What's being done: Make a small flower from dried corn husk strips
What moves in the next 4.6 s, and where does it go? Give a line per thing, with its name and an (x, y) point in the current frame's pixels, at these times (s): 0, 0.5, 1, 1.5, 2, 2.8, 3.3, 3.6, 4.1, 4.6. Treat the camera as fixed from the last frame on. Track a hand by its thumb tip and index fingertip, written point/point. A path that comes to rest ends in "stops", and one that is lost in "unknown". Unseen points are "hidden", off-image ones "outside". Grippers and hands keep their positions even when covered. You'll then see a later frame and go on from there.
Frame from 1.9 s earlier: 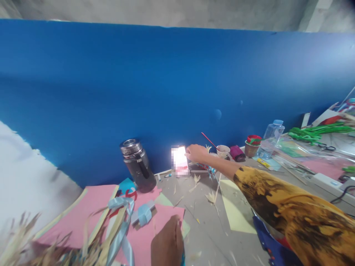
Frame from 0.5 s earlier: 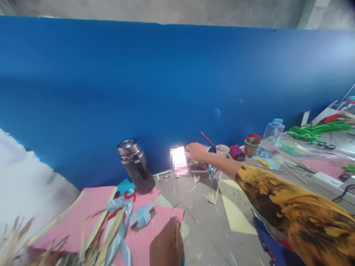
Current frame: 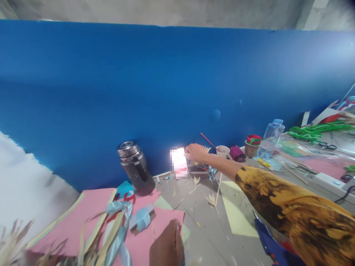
left hand: (174, 227)/(179, 231) (174, 227)/(180, 231) (175, 227)/(179, 232) (173, 227)/(179, 231) (173, 228)/(179, 231) (177, 178)/(175, 173) (166, 168)/(171, 168) (169, 167)/(191, 168) (168, 170)/(194, 169) (167, 169)/(193, 166)
right hand: (186, 156)/(187, 157) (187, 157)/(188, 157) (188, 158)/(188, 158) (187, 155)/(188, 156) (186, 156)/(188, 157) (183, 146)/(186, 153) (184, 143)/(190, 150) (182, 132)/(194, 143) (188, 130)/(193, 145) (192, 161)/(191, 161)

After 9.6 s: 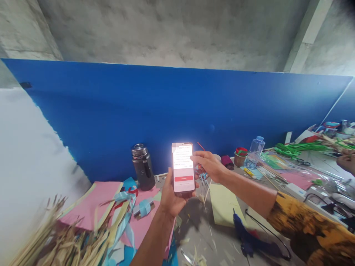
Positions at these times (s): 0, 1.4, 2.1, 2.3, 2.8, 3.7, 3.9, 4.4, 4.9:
right hand: (188, 159)/(192, 163) (191, 162)/(193, 164) (193, 165)/(193, 164) (193, 164)/(193, 164) (192, 163)/(194, 164) (191, 163)/(194, 164) (190, 163)/(194, 165) (194, 157)/(197, 165) (195, 166)/(196, 166)

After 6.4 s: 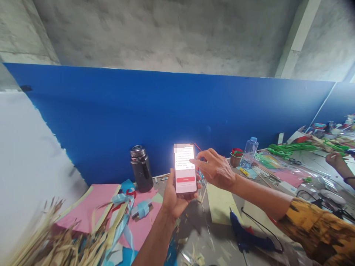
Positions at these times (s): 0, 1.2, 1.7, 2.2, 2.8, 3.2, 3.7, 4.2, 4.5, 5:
smartphone with lit screen: (185, 168) (185, 169) (184, 168) (183, 168) (182, 169) (181, 170) (181, 163) (178, 166) stops
left hand: (175, 168)/(194, 171) (175, 168)/(193, 168) (174, 168)/(192, 169) (174, 168)/(192, 169) (173, 169)/(189, 170) (172, 171)/(187, 172) (162, 179)/(171, 179) (161, 181)/(168, 181) (162, 180)/(169, 181) (164, 178)/(170, 179)
right hand: (200, 163)/(191, 161) (204, 170)/(194, 168) (211, 189)/(209, 193) unknown

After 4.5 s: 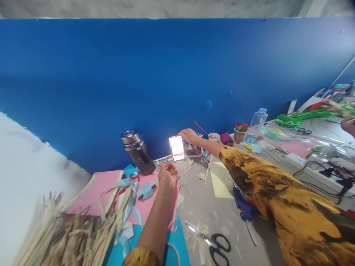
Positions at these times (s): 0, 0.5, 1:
left hand: (162, 163)/(169, 163) (163, 161)/(170, 162) (183, 174)/(182, 175)
right hand: (177, 137)/(179, 134) (182, 133)/(183, 133) (259, 241)/(257, 250)

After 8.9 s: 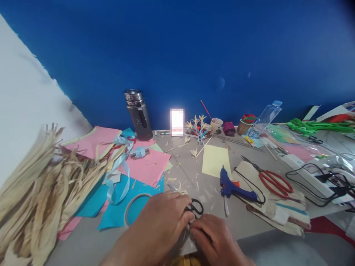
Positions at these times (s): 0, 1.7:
left hand: (191, 208)/(189, 218) (159, 172)/(156, 181)
right hand: (193, 228)/(191, 236) (194, 246)/(196, 251)

